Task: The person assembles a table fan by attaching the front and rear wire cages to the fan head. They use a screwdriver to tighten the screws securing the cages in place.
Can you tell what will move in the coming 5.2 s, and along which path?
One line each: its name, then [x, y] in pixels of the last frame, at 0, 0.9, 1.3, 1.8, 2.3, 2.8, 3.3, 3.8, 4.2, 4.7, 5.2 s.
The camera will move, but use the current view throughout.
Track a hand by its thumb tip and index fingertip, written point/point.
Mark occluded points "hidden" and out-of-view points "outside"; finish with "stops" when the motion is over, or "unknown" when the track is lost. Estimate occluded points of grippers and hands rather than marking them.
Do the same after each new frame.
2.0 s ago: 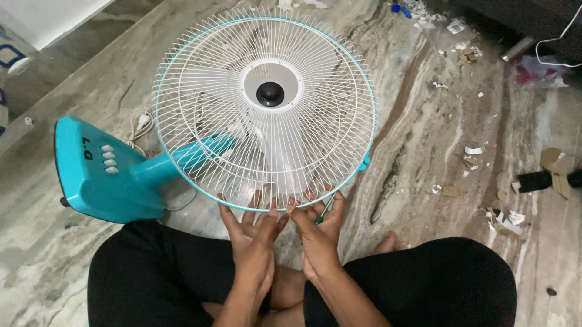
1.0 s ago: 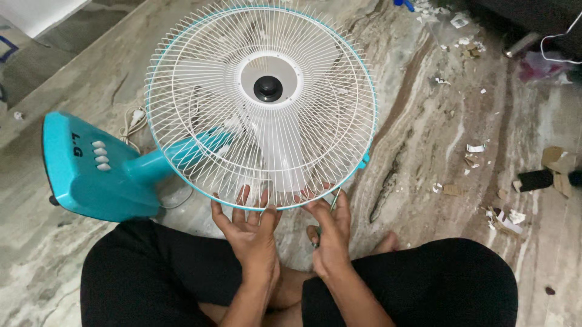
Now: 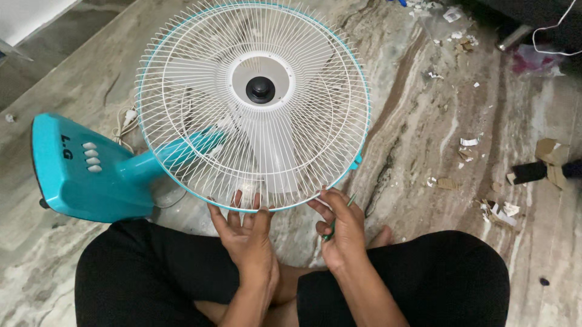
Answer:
teal table fan with white wire cage: [229, 120] [229, 117] [228, 113] [231, 115] [231, 120] [232, 129] [234, 132] [229, 123] stops
small green screwdriver: [337, 218] [338, 214] [342, 209] [340, 203] [342, 207] [377, 167] [374, 171] [364, 183] [361, 188] [374, 180] [371, 173]
left hand: [267, 212]/[211, 197] [267, 210]/[215, 194] [217, 200]/[182, 190] [169, 144]/[167, 132] [174, 144]/[165, 128] [182, 149]/[153, 134] [185, 154]/[159, 136] [162, 129]/[148, 124] [182, 150]/[174, 142] [135, 109]/[130, 113] [161, 99]/[161, 96]
right hand: [327, 194]/[325, 191] [322, 193]/[327, 187] [334, 188]/[336, 181] [330, 175]/[329, 173] [338, 171]/[338, 169] [385, 117]/[368, 125] [357, 143]/[362, 140] [343, 164]/[358, 161] [355, 144]/[360, 164] [375, 138]/[362, 143] [366, 134]/[359, 144]

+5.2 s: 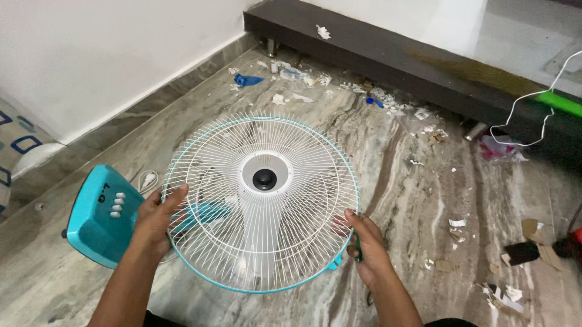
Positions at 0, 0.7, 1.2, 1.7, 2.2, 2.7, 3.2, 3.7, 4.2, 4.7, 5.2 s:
teal table fan with white wire cage: [236, 204] [238, 208] [239, 222] [239, 224] [233, 211] [234, 216] [239, 219] [247, 218] [247, 224] [252, 222] [257, 210]
small green screwdriver: [357, 243] [389, 197] [332, 116] [317, 121] [327, 162] [326, 196] [373, 269] [345, 292] [354, 273] [346, 289] [354, 262]
left hand: [184, 187]/[182, 184] [184, 206]/[179, 188] [183, 231]/[172, 203] [182, 226]/[171, 201] [175, 199]/[170, 189] [194, 236]/[181, 222] [205, 240]/[188, 229] [200, 228]/[200, 222] [222, 254]/[211, 247] [324, 271]/[314, 206] [346, 255]/[360, 229]
right hand: [349, 210]/[345, 218] [374, 187]/[374, 194] [301, 121]/[326, 122] [291, 138]/[319, 139] [308, 172]/[327, 166] [301, 208]/[326, 188] [354, 242]/[362, 246] [334, 260]/[329, 261] [356, 246]/[349, 245] [343, 282]/[351, 260] [349, 266]/[345, 260]

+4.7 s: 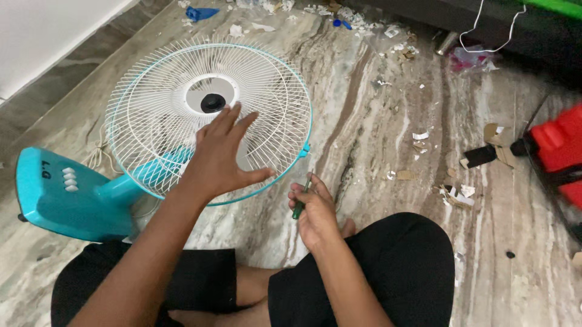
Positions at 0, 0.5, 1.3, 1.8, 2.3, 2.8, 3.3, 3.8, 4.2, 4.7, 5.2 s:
teal table fan with white wire cage: [186, 134] [197, 127] [194, 125] [194, 124] [194, 123] [195, 122] [194, 122] stops
small green screwdriver: [302, 199] [307, 174] [304, 175] [302, 172] [299, 174] [303, 168] [297, 171] stops
left hand: [268, 177]/[253, 115] [296, 166]/[310, 140] [297, 152]/[306, 137] stops
right hand: [297, 192]/[307, 174] [302, 178]/[300, 173] [297, 176]/[301, 175] [295, 173]/[300, 172] [297, 170]/[291, 172] [296, 168]/[291, 170] [292, 174]/[294, 170] [289, 170]/[296, 166] [294, 170]/[296, 170] [306, 168]/[299, 168] [293, 173]/[302, 169]

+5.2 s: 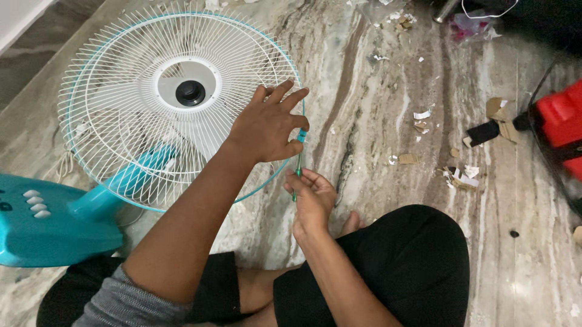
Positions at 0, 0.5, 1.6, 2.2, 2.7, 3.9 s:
left hand: [296, 149]/[300, 133] [299, 147]/[301, 131] [297, 141]/[301, 133] [279, 167]/[302, 130] [286, 173]/[303, 124] [288, 174]/[300, 125]

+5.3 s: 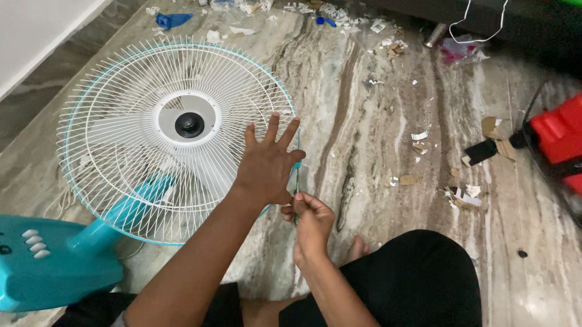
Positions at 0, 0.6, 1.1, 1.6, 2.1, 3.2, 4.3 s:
teal table fan with white wire cage: [163, 159] [167, 159] [164, 160] [164, 161] [160, 162] [154, 171] [150, 192]
left hand: [289, 200]/[299, 156] [287, 199]/[300, 158] [284, 202]/[298, 158] [287, 199]/[303, 141] [275, 177]/[248, 131] [115, 207]/[98, 185] [106, 215]/[110, 206]
right hand: [298, 196]/[293, 194] [293, 198]/[298, 192] [300, 194]/[299, 194] [297, 204]/[297, 203] [283, 195]/[291, 184] [258, 191]/[259, 192] [256, 243]/[259, 232]

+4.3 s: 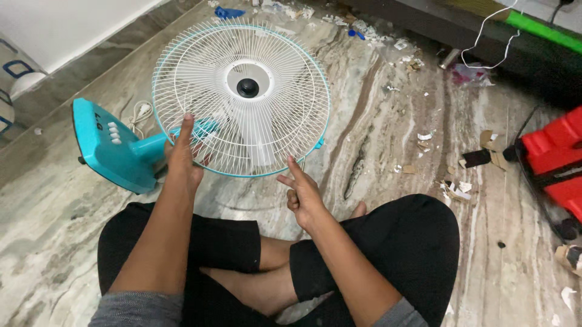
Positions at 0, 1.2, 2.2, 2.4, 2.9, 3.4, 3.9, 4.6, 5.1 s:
teal table fan with white wire cage: [221, 111] [227, 102] [225, 98] [226, 97] [229, 94] [232, 96] [234, 95] stops
small green screwdriver: hidden [338, 137] [330, 134] [330, 134] [334, 134] [329, 137] [324, 140] [333, 143] [326, 142]
left hand: [190, 119]/[185, 121] [193, 117]/[188, 115] [206, 137]/[217, 134] [249, 144]/[244, 144] [288, 135]/[285, 135] [296, 143]/[316, 170] [304, 152]/[328, 110] [315, 139]/[331, 107] [314, 134]/[332, 109]
right hand: [291, 162]/[289, 165] [313, 122]/[319, 129] [310, 127]/[321, 133] [310, 126]/[319, 132] [314, 125]/[322, 134] [309, 128]/[315, 135] [305, 131]/[309, 137] [329, 150]/[325, 147] [321, 147]/[323, 146]

